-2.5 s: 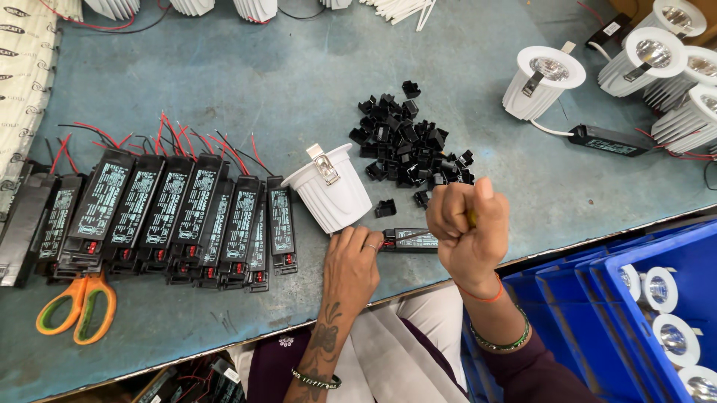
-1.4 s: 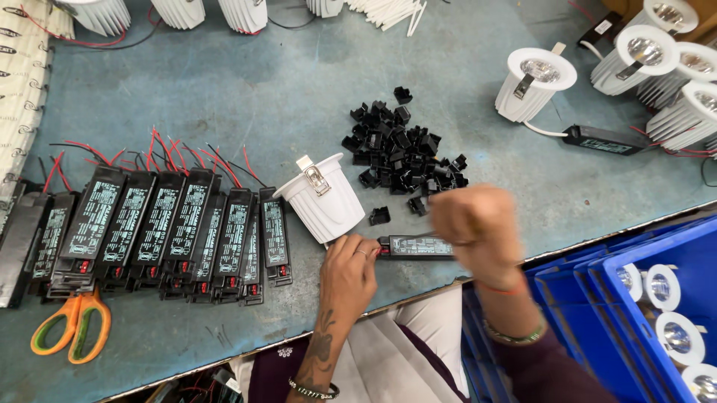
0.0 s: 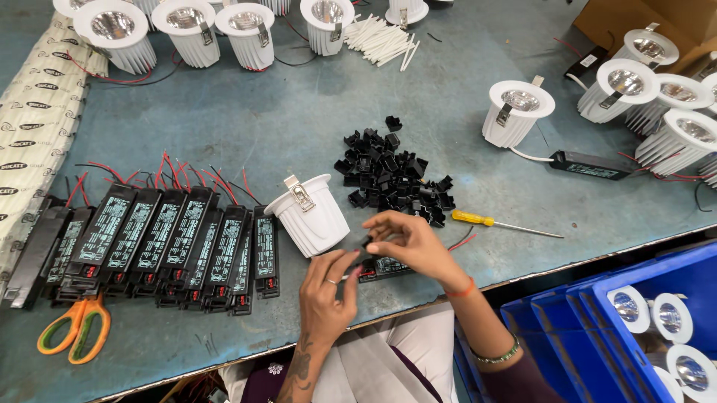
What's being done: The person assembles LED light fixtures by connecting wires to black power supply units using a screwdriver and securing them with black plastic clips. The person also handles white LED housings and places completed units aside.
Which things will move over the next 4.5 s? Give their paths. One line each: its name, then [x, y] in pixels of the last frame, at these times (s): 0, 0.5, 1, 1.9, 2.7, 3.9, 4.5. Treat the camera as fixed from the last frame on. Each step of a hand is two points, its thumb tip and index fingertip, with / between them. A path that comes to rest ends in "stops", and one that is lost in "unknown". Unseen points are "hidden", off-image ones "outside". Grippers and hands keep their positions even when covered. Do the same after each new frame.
black power supply unit: [394, 265] [400, 261] [414, 259] stops
small black plastic clip: [369, 242] [364, 265] [380, 257] [379, 254] [375, 262] [372, 255] [373, 263]
left hand: [358, 271]/[354, 251] [365, 278]/[360, 247] [380, 270]/[380, 243] [378, 272]/[383, 247] [390, 271]/[384, 251] [378, 265]/[381, 245] [389, 275]/[380, 244]
right hand: [370, 249]/[364, 229] [379, 270]/[375, 234] [399, 273]/[404, 241] [397, 268]/[405, 237] [406, 265]/[408, 254] [453, 255]/[446, 232] [454, 239]/[442, 231]

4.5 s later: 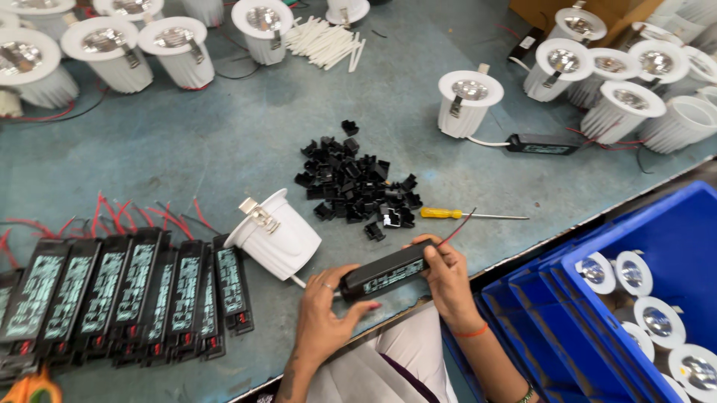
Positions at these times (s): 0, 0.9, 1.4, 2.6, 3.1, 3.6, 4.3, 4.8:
black power supply unit: [390, 272] [386, 271] [383, 284] [409, 274] [470, 233] [606, 166] [522, 164] [522, 164]
white ribbed LED housing: [276, 236] [276, 236] [276, 236] [334, 267] [669, 194] outside [468, 142] [467, 149]
left hand: [368, 298]/[354, 268] [356, 301]/[351, 274] [341, 289]/[319, 266] [339, 319]/[301, 288] [311, 298]/[307, 286] [310, 294]/[309, 288] [307, 294]/[307, 289] [304, 288]/[307, 283]
right hand: [428, 247]/[415, 241] [437, 252]/[486, 223] [368, 311]/[342, 269] [333, 304]/[356, 260] [610, 242]/[700, 229] [686, 109]/outside [460, 165]/[491, 137] [400, 102]/[423, 45]

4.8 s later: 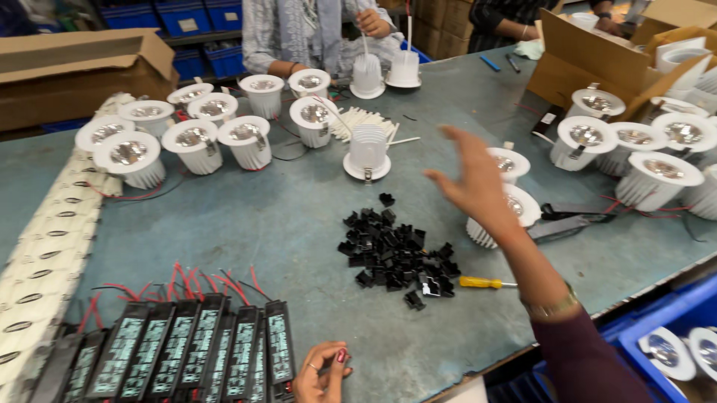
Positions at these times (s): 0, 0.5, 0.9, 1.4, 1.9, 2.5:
white ribbed LED housing: [367, 152] [361, 156] [343, 187] [327, 330] [330, 322] [322, 315]
left hand: [341, 354]/[344, 350] [330, 360]/[327, 346] [322, 357]/[292, 333] [311, 351]/[304, 335] [306, 313]/[303, 308] [408, 379]/[413, 366]
right hand: [430, 179]/[449, 133] [349, 163]/[356, 124] [345, 213]/[365, 162] [329, 370]/[359, 310] [421, 386]/[419, 343] [423, 364]/[417, 355]

